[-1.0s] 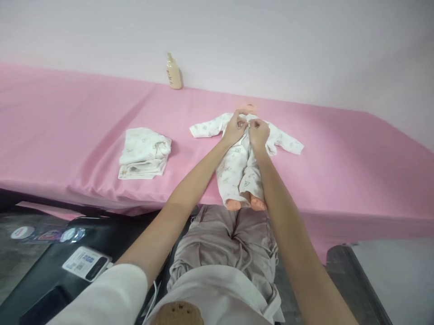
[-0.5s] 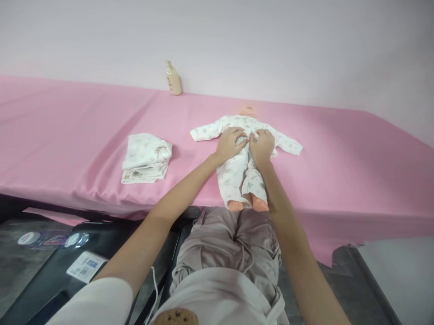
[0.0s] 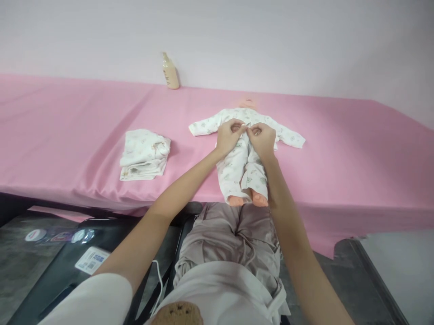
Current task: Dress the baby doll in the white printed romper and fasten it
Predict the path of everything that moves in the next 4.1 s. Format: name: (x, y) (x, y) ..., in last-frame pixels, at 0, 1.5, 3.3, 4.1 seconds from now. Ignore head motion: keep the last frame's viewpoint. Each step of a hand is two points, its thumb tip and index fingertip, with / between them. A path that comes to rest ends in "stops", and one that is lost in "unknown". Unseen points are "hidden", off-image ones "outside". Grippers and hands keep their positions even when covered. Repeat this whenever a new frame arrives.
right hand: (248, 128)/(250, 132) (250, 131)/(249, 133) (287, 137)/(288, 131) (287, 139)/(285, 132)

